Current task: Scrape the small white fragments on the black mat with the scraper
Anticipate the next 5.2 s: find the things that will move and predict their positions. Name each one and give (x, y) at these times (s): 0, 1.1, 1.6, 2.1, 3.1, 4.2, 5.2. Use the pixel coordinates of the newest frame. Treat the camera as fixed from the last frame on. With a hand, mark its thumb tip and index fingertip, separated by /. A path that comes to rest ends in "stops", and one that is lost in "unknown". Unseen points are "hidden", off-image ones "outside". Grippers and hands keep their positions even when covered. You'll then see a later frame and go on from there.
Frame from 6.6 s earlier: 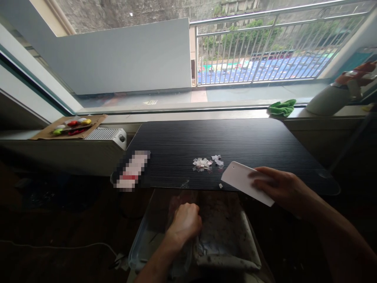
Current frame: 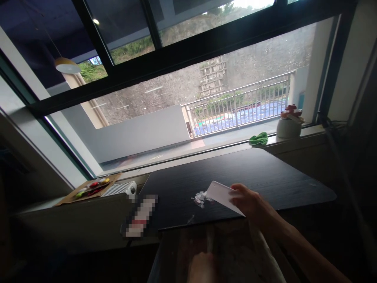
white plastic scraper: (226, 197) (234, 194) (234, 194) (234, 194) (235, 189) (224, 193) (216, 199)
clear plastic container: (181, 256) (181, 268) (180, 270) (179, 271) (184, 271) (186, 281) (187, 280)
plastic-lined waste bin: (243, 254) (246, 260) (247, 258) (244, 257) (249, 255) (250, 256) (252, 258)
left hand: (217, 278)/(219, 272) (216, 277)/(208, 242) outside/(205, 243) outside outside/(223, 280) outside outside
right hand: (234, 197)/(228, 189) (272, 269)/(256, 250) (273, 277)/(253, 249) (266, 242)/(258, 235) (239, 185)/(233, 167) (228, 189)/(224, 184) (220, 194)/(217, 190)

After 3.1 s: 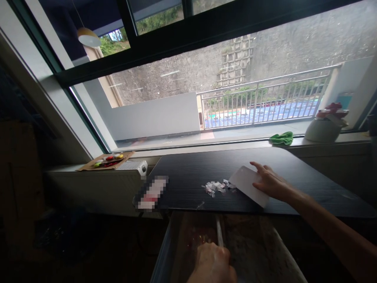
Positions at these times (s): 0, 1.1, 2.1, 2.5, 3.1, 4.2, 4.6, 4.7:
white plastic scraper: (249, 186) (238, 187) (230, 191) (226, 200) (227, 189) (224, 184) (224, 189) (224, 189)
small white fragments: (218, 186) (212, 188) (208, 187) (214, 184) (207, 189) (209, 189) (205, 191) (205, 191)
clear plastic container: (188, 248) (189, 258) (190, 256) (192, 257) stops
plastic-lined waste bin: (256, 250) (257, 251) (259, 254) (261, 254) stops
left hand: (230, 272)/(225, 265) (230, 272)/(225, 268) (234, 274)/(230, 272) (239, 272)/(232, 270) stops
right hand: (254, 182)/(250, 163) (244, 183)/(239, 178) (235, 187)/(230, 182) (231, 192)/(227, 187) (231, 186)/(227, 182) (229, 182)/(225, 177) (229, 184)/(225, 180) (228, 185)/(224, 180)

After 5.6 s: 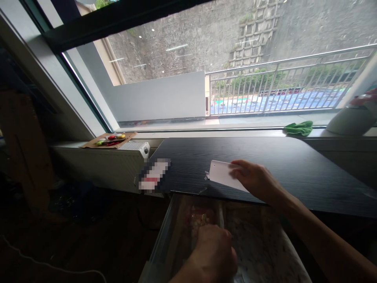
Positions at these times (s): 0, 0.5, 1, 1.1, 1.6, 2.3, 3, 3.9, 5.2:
white plastic scraper: (229, 175) (225, 170) (224, 173) (228, 177) (239, 176) (238, 179) (238, 180) (233, 175) (237, 180)
clear plastic container: (186, 237) (181, 237) (183, 238) (184, 238) (176, 239) (174, 238) (173, 240) stops
plastic-lined waste bin: (259, 243) (255, 242) (257, 242) (258, 242) (250, 243) (247, 245) (248, 246) stops
left hand: (229, 249)/(225, 247) (224, 248)/(222, 247) (226, 249)/(223, 248) (226, 249)/(223, 248) (216, 246)/(213, 246) (209, 241)/(208, 243) stops
right hand: (234, 169)/(229, 165) (229, 167)/(223, 162) (230, 169)/(224, 166) (233, 171)/(227, 168) (240, 171)/(235, 167) (243, 173)/(237, 169) (243, 174)/(237, 170) (233, 169)/(228, 166) (238, 175)/(233, 169)

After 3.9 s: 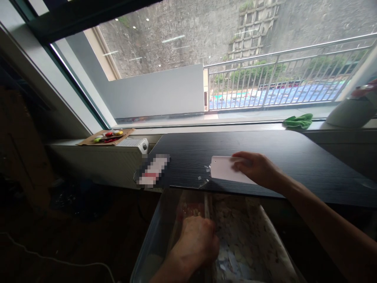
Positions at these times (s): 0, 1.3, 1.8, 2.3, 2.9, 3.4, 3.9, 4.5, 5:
white plastic scraper: (232, 170) (236, 175) (237, 171) (232, 172) (248, 180) (251, 179) (252, 180) (220, 171) (216, 180)
clear plastic container: (174, 235) (174, 236) (184, 236) (186, 236) (183, 234) (182, 233) (182, 233) (195, 235) (195, 236)
plastic-lined waste bin: (247, 237) (248, 240) (260, 241) (261, 242) (256, 243) (255, 246) (255, 246) (265, 238) (267, 238)
left hand: (211, 237)/(210, 237) (212, 236)/(211, 237) (227, 244)/(223, 241) (228, 242)/(224, 241) (220, 237)/(218, 236) (219, 237)/(217, 236) (220, 237)/(218, 237) (240, 249)/(233, 246) (239, 249)/(233, 244)
right hand: (232, 164)/(228, 161) (238, 170)/(233, 164) (240, 165)/(236, 161) (238, 168)/(232, 164) (251, 175)/(246, 169) (255, 174)/(248, 167) (254, 173)/(248, 167) (222, 166)/(218, 162) (220, 173)/(214, 168)

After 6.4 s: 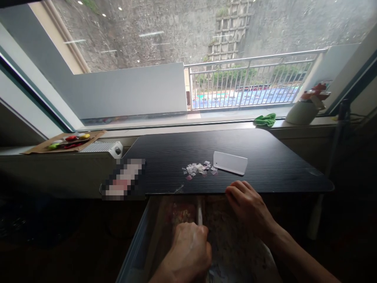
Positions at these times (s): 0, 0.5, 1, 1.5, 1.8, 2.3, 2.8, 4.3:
white plastic scraper: (230, 163) (230, 163) (230, 163) (230, 163) (230, 163) (230, 165) (225, 178) (187, 170)
small white fragments: (199, 168) (199, 168) (199, 168) (199, 168) (199, 168) (199, 168) (199, 168) (175, 175)
clear plastic container: (164, 239) (167, 243) (164, 244) (164, 244) (164, 242) (158, 244) stops
plastic-lined waste bin: (234, 243) (234, 242) (231, 238) (231, 238) (231, 237) (227, 224) (224, 225) (223, 226)
left hand: (203, 245)/(202, 245) (207, 245)/(203, 241) (207, 246)/(203, 248) (208, 246)/(203, 247) (208, 246)/(204, 243) (201, 242)/(198, 238) stops
right hand: (228, 191)/(226, 198) (224, 200)/(207, 192) (178, 194)/(165, 191) (183, 198)/(169, 196) (181, 197)/(168, 195) (236, 182)/(234, 170) (242, 188)/(230, 181) (197, 171)/(195, 172)

